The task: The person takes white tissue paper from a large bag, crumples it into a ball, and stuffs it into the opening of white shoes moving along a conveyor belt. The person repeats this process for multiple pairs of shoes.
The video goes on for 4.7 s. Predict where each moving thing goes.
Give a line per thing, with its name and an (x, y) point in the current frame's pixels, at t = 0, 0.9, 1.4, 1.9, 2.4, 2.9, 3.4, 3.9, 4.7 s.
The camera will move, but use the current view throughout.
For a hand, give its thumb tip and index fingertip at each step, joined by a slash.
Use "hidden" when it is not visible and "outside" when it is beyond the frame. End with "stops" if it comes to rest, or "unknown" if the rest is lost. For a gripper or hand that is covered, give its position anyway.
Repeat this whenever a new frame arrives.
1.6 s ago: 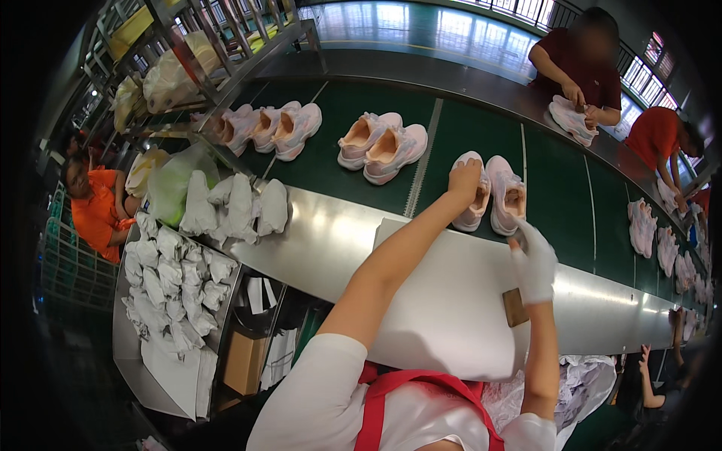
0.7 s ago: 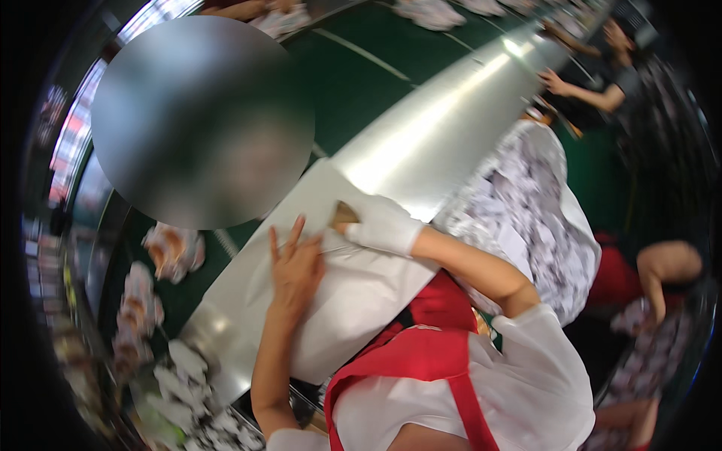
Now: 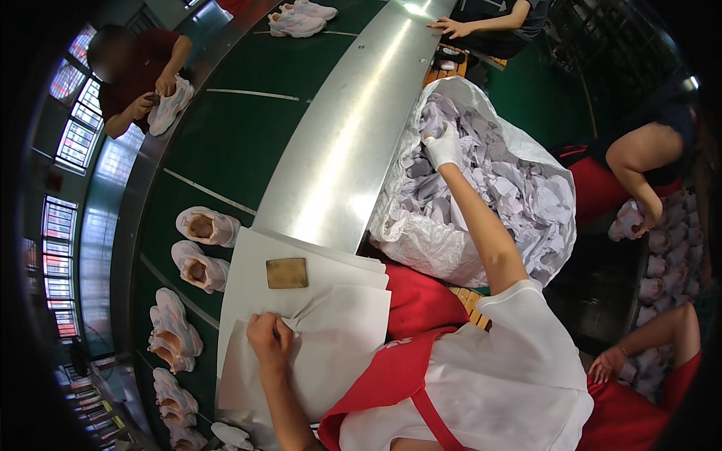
white paper sheet: (316, 344) (326, 360) (341, 353) (339, 350) (336, 348) (319, 393) (285, 424) (268, 411) (230, 431)
crumpled tissue paper: (435, 118) (377, 154) (290, 320) (283, 322) (279, 325) (274, 356) (238, 393) hidden hidden
crumpled tissue paper: hidden hidden (475, 225) (475, 225) (471, 220) (207, 347) (220, 402) (210, 411) hidden
left hand: (276, 321)/(277, 328) (274, 358)/(276, 357) (279, 366)/(280, 365) (285, 359)/(285, 359) (285, 357)/(283, 353) (295, 372)/(283, 376) (253, 400)/(250, 400) (253, 390)/(246, 394) (210, 407)/(189, 389)
right hand: (429, 135)/(442, 122) (403, 190)/(390, 180) (363, 295)/(347, 285) (476, 192)/(480, 188) (461, 194)/(469, 180) (285, 306)/(272, 294) (224, 339)/(219, 330) (229, 365)/(223, 356) (266, 430)/(217, 384)

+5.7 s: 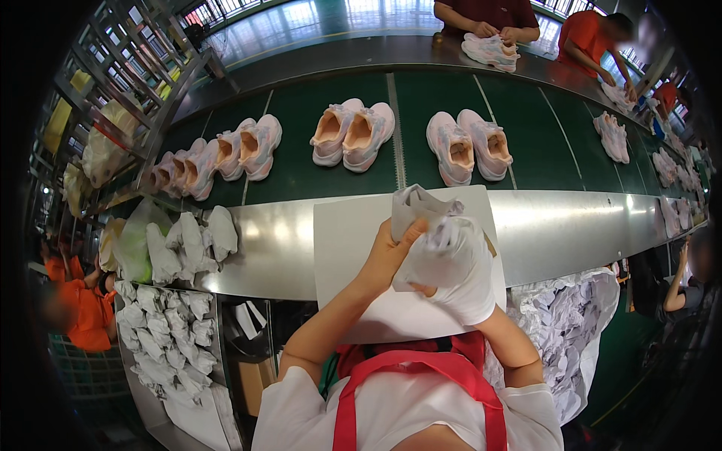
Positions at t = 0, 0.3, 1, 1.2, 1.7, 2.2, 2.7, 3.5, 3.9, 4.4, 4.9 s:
small brown rectangular block: (490, 244) (490, 244) (490, 244) (490, 244) (490, 244) (490, 244) (490, 244) (490, 244) (476, 244) (485, 232) (501, 224)
white paper sheet: (431, 239) (424, 220) (373, 206) (392, 183) (402, 149) (400, 149) hidden hidden hidden hidden hidden
white paper sheet: (361, 254) (361, 254) (361, 254) (361, 254) (361, 254) (361, 254) (361, 254) (361, 254) (361, 254) (361, 254) (500, 265)
white and pink sneaker: (369, 136) (369, 136) (369, 136) (369, 136) (383, 145) (406, 156) (404, 148) (392, 138) (414, 126) stops
white and pink sneaker: (335, 132) (335, 132) (335, 132) (335, 132) (335, 132) (335, 132) (335, 132) (358, 137) (381, 127) stops
left hand: (417, 219)/(427, 212) (434, 242)/(414, 206) (352, 153)/(360, 173) (368, 147)/(371, 147) (384, 128)/(377, 112) (400, 127)/(396, 128) (405, 143)/(400, 121) (364, 153)/(357, 147) (446, 246)/(443, 241) (451, 252)/(453, 244) (470, 245)/(470, 241)
right hand: (412, 279)/(432, 235) (410, 258)/(433, 201) (376, 237)/(384, 191) (400, 214)/(413, 184) (413, 166)/(427, 151) (403, 155)/(402, 150) (404, 146)/(414, 127) (400, 139)/(402, 130) (473, 245)/(482, 229) (484, 237)/(482, 225) (503, 231)/(501, 223)

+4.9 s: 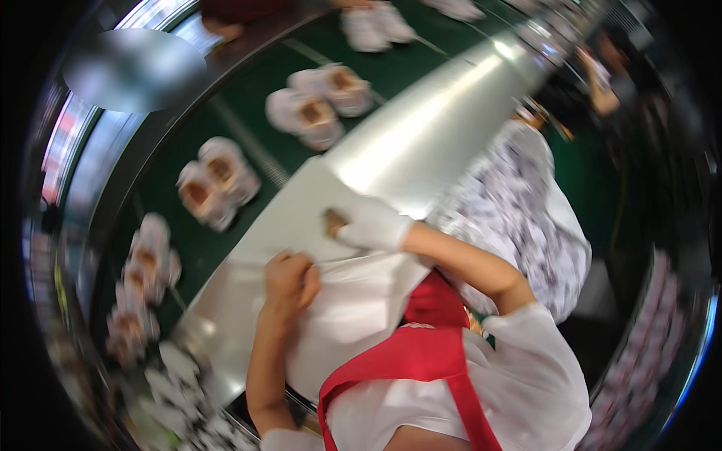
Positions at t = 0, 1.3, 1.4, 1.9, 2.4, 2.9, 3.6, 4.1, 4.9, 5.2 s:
small brown rectangular block: (334, 221) (365, 220) stops
white paper sheet: (333, 304) (342, 294) (344, 295) (411, 274) (346, 287) (234, 287) (314, 277) (362, 325) (257, 276) (282, 312)
crumpled tissue paper: hidden (530, 190) (524, 183) (346, 204) (286, 180) (286, 241) (340, 266) (392, 288) hidden hidden
crumpled tissue paper: hidden hidden hidden hidden hidden hidden (545, 254) (533, 151) (203, 235) hidden
left hand: (320, 269)/(315, 268) (320, 249)/(319, 249) (326, 252)/(323, 249) (349, 276)/(324, 263) (272, 258)/(269, 258) (212, 250)/(193, 224) (243, 230)/(236, 211) (368, 308)/(371, 291) (217, 264)/(212, 285) (271, 290)/(198, 236)
right hand: (341, 226)/(338, 215) (542, 179)/(549, 185) (535, 165)/(536, 172) (363, 215)/(358, 194) (328, 255)/(318, 239) (319, 279)/(323, 258) (557, 234)/(559, 228) (543, 160)/(538, 142) (439, 112)/(407, 63) (307, 355)/(262, 232)

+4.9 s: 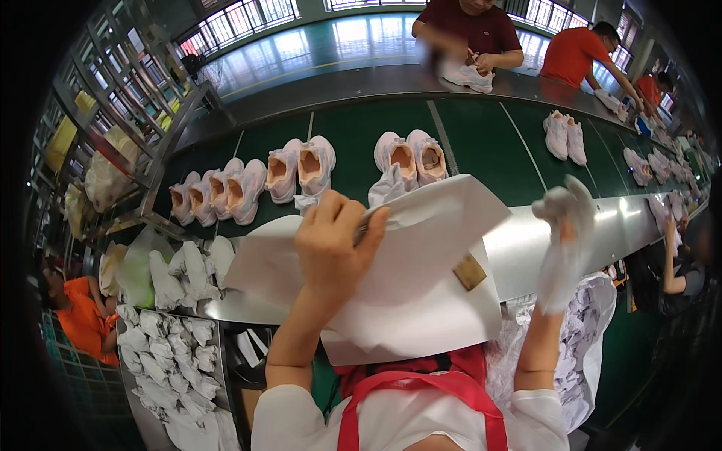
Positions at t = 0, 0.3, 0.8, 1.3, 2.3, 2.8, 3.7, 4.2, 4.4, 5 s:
white paper sheet: (400, 242) (412, 274) (422, 271) (479, 248) (406, 235) (399, 221) (425, 161) (421, 173) hidden hidden
white and pink sneaker: (395, 158) (395, 158) (395, 158) (395, 158) (395, 158) (395, 158) (414, 170) (418, 174) (415, 174) (423, 169)
left hand: (378, 214)/(362, 223) (424, 253)/(395, 187) (447, 294)/(403, 202) (400, 271)/(396, 245) (414, 236)/(405, 216) (405, 179)/(406, 181) (418, 149)/(416, 147) (422, 158)/(422, 149) (418, 174)/(417, 151) (418, 161)/(413, 141)
right hand: (572, 218)/(565, 181) (393, 316)/(416, 221) (423, 251)/(433, 210) (452, 288)/(455, 259) (406, 258)/(420, 212) (383, 251)/(393, 210) (433, 168)/(441, 165) (419, 176)/(420, 170) (426, 169)/(430, 157) (450, 240)/(460, 214)

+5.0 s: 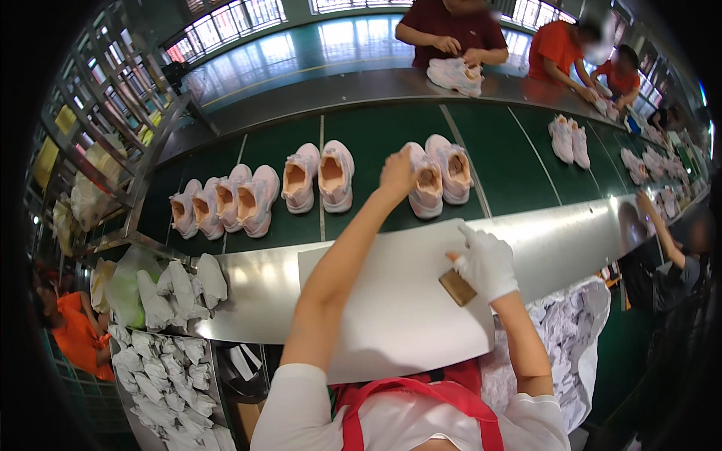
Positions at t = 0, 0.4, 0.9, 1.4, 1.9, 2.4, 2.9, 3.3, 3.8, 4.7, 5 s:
small brown rectangular block: (458, 286) (460, 270) (441, 268) (440, 280) (440, 280) (440, 280) (440, 280) (440, 280) (440, 280) (440, 280) hidden
white paper sheet: (400, 304) (400, 304) (397, 330) (397, 341) (412, 346) (410, 353) (409, 356) (404, 355) (429, 374) (428, 373) (420, 354)
crumpled tissue paper: hidden hidden hidden (546, 372) (568, 367) (610, 359) (556, 356) (555, 339) (461, 276) (460, 353) hidden
crumpled tissue paper: hidden hidden hidden hidden hidden hidden hidden hidden hidden (544, 335) (475, 290)
left hand: (417, 173)/(412, 152) (421, 293)/(426, 288) (403, 299)/(409, 297) (407, 291)/(403, 294) (426, 301)/(421, 305) (423, 312)/(425, 313) (421, 315)/(423, 315) (416, 315)/(419, 316) (429, 352)/(435, 352) (456, 349)/(491, 300) (446, 309)/(444, 298)
right hand: (451, 256)/(462, 230) (461, 273)/(463, 263) (447, 280)/(451, 263) (545, 368)/(575, 361) (592, 366)/(595, 352) (639, 362)/(641, 350) (579, 384)/(590, 383) (565, 354)/(564, 352) (476, 328)/(473, 311) (549, 334)/(549, 321) (502, 297)/(503, 270)

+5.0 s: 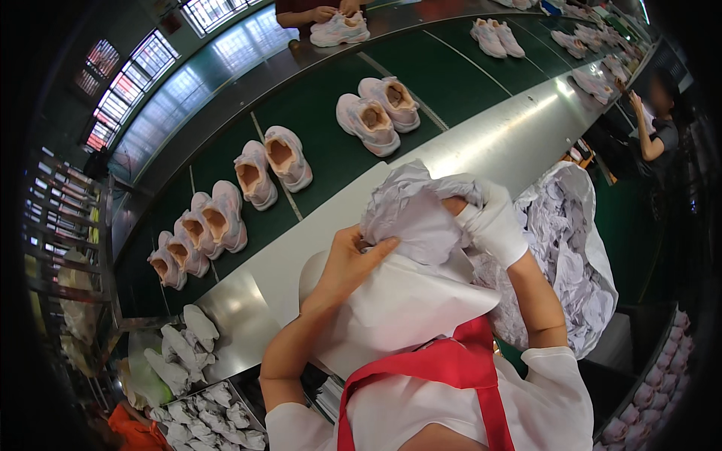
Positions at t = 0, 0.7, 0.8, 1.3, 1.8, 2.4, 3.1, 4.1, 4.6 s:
white paper sheet: (395, 299) (382, 305) (367, 304) (322, 299) (350, 285) (365, 226) (320, 264) (274, 235) (305, 146)
crumpled tissue paper: (415, 212) (337, 166) (290, 209) (289, 235) hidden hidden hidden hidden hidden
left hand: (396, 243)/(394, 234) (378, 267)/(361, 267) (367, 247)/(343, 251) (307, 251)/(268, 222) (372, 283)/(293, 228) (344, 281)/(288, 236) (322, 246)/(329, 233) (234, 199)/(249, 210) (297, 128)/(294, 122)
right hand: (443, 207)/(433, 180) (374, 210)/(355, 204) (359, 243)/(347, 237) (330, 326)/(322, 213) (327, 269)/(326, 218) (372, 244)/(366, 208) (326, 281)/(315, 247) (290, 261)/(279, 225) (314, 154)/(324, 144)

